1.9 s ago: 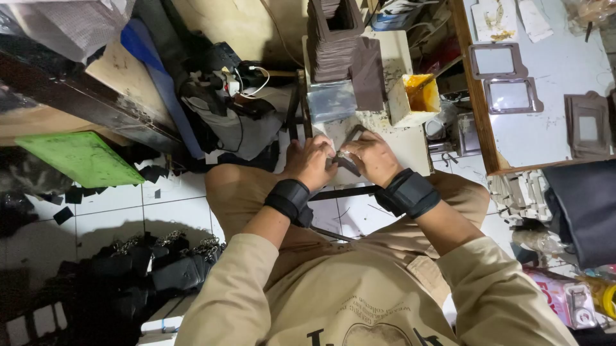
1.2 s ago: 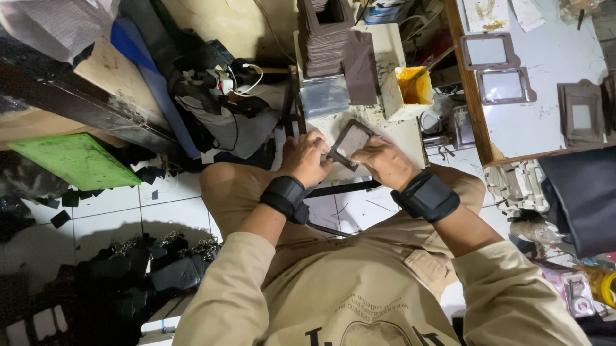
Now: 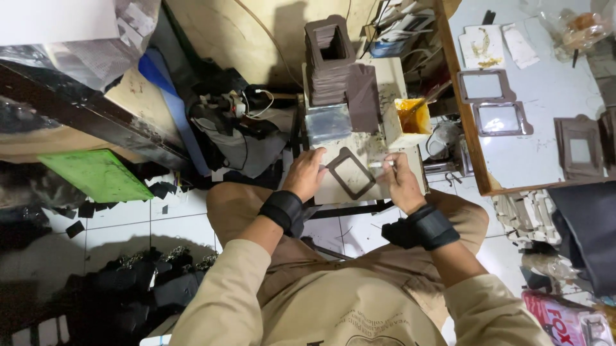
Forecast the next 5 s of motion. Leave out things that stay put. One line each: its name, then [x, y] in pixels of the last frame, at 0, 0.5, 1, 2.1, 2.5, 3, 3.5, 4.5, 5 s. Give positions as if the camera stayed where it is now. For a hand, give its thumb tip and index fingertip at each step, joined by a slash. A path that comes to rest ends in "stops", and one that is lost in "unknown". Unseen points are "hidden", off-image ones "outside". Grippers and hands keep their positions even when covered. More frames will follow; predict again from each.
brown leather card-holder frame: [350, 173] [363, 183] stops
clear plastic window sheet: hidden [330, 116] [335, 122] [335, 132] [357, 155] [372, 168] [376, 161] [382, 146] [383, 138]
small white glue applicator: [383, 164] [413, 139] [426, 135] [410, 126] [426, 129] [403, 135] [404, 140] [433, 137] [426, 139]
left hand: [325, 170]/[325, 150] [326, 118]/[317, 102] [331, 129]/[322, 107] [347, 150]/[349, 142] [366, 159]/[369, 146] [377, 172]/[385, 159] [378, 171]/[387, 159] [380, 155]/[382, 135] [386, 144]/[386, 124]
right hand: [385, 162]/[384, 160] [412, 139]/[414, 131] [431, 134]/[431, 124] [412, 128]/[411, 119] [429, 129]/[426, 119] [412, 137]/[407, 122] [411, 140]/[407, 130] [438, 141]/[439, 125] [431, 141]/[431, 128]

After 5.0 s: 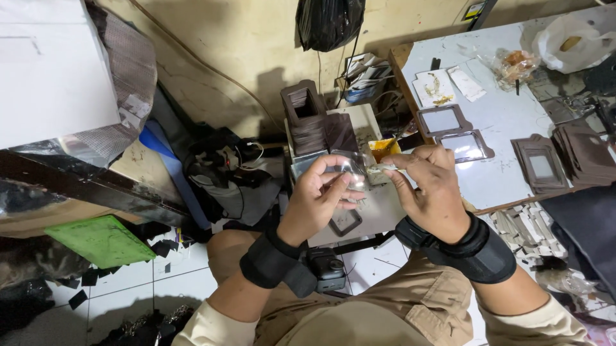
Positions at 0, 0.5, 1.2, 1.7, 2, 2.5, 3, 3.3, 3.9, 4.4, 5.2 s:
clear plastic window sheet: [346, 172] [349, 166] [317, 152] [339, 174] [343, 176] [341, 173] [337, 167] [330, 169] [324, 158] [314, 165] [319, 174]
small white glue applicator: [382, 167] [375, 184] [393, 180] [387, 166] [387, 162] [383, 182] [376, 197] [403, 183] [396, 160] [387, 159] [390, 164]
left hand: [349, 177]/[350, 160] [345, 169]/[344, 154] [324, 158]/[322, 156] [342, 176]/[332, 178] [341, 176]/[335, 176] [341, 172]/[333, 175] [337, 169]/[332, 172] [326, 170]/[326, 169] [327, 164]/[321, 153] [314, 174]/[302, 170] [327, 176]/[323, 166]
right hand: [387, 169]/[383, 158] [379, 187]/[376, 179] [400, 185]/[400, 174] [394, 170]/[399, 160] [391, 166]/[394, 158] [385, 185]/[386, 176] [378, 200]/[376, 193] [407, 188]/[405, 183] [401, 163]/[405, 155] [388, 161]/[385, 155] [390, 160]/[389, 153]

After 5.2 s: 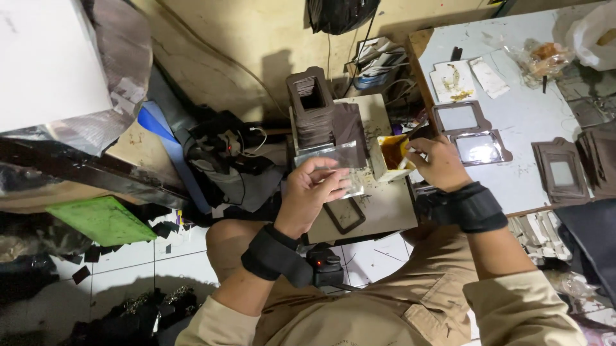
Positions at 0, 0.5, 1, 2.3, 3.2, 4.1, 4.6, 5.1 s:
clear plastic window sheet: [332, 171] [355, 184] [363, 188] [350, 169] [313, 165] [308, 172] [315, 182] [344, 191]
small white glue applicator: [407, 160] [418, 152] [413, 157] [409, 196] [410, 196] [409, 194] [404, 194] [403, 188]
left hand: [341, 174]/[337, 162] [364, 184]/[362, 157] [372, 190]/[371, 162] [355, 179]/[350, 149] [303, 181]/[297, 162] [311, 185]/[304, 165] [316, 186]/[308, 166] [346, 193]/[342, 174]
right hand: [408, 155]/[407, 148] [427, 153]/[430, 139] [420, 160]/[422, 144] [416, 200]/[414, 191] [411, 198]/[415, 192] [398, 207]/[399, 204] [399, 201]/[398, 196] [369, 208]/[371, 190]

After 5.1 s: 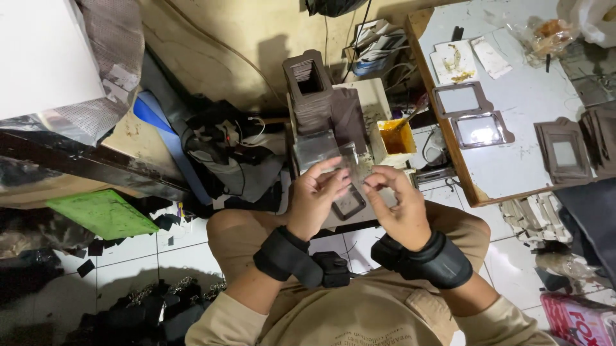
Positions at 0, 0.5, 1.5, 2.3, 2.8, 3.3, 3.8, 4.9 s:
clear plastic window sheet: [343, 171] [356, 171] [405, 179] [354, 193] [340, 196] stops
left hand: [345, 173]/[341, 154] [332, 174]/[355, 161] [325, 187]/[323, 175] [338, 194]/[340, 189] [327, 196]/[327, 196] [325, 197]/[325, 198] stops
right hand: [368, 188]/[371, 169] [349, 190]/[370, 158] [400, 185]/[419, 158] [370, 195]/[377, 169] [355, 195]/[365, 173] [354, 195]/[363, 173] stops

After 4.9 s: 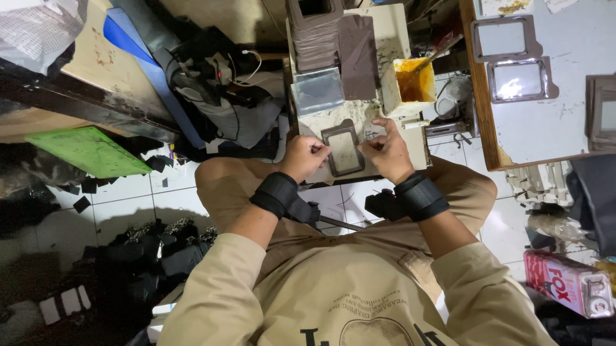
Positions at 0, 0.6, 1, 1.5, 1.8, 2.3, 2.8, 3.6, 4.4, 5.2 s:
left hand: [328, 149]/[327, 151] [328, 149]/[325, 150] [327, 151]/[326, 152] [327, 150]/[326, 152] [320, 148]/[315, 143] [325, 155]/[327, 135] [322, 150]/[324, 129] [321, 147]/[324, 130] [323, 166]/[332, 150] [323, 157]/[336, 135]
right hand: [360, 149]/[371, 125] [359, 149]/[371, 125] [359, 147]/[368, 126] [361, 148]/[353, 139] [364, 147]/[355, 139] [362, 147]/[353, 133] [360, 149]/[352, 132] [359, 148]/[352, 132] [368, 154]/[378, 135] [354, 157]/[349, 124]

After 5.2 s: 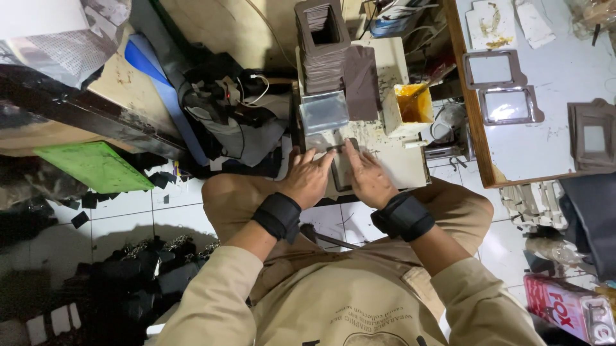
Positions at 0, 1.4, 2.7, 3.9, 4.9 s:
brown leather card-holder frame: [346, 165] [346, 165] [346, 165] [360, 172] [527, 152]
clear plastic window sheet: [345, 167] [345, 167] [345, 167] [358, 173] [523, 151]
left hand: [321, 173]/[334, 153] [332, 164]/[335, 139] [336, 188]/[334, 139] [342, 164]/[336, 149] [377, 163]/[378, 134]
right hand: [351, 174]/[346, 142] [358, 165]/[357, 130] [352, 184]/[361, 138] [360, 176]/[373, 142] [540, 148]/[557, 141]

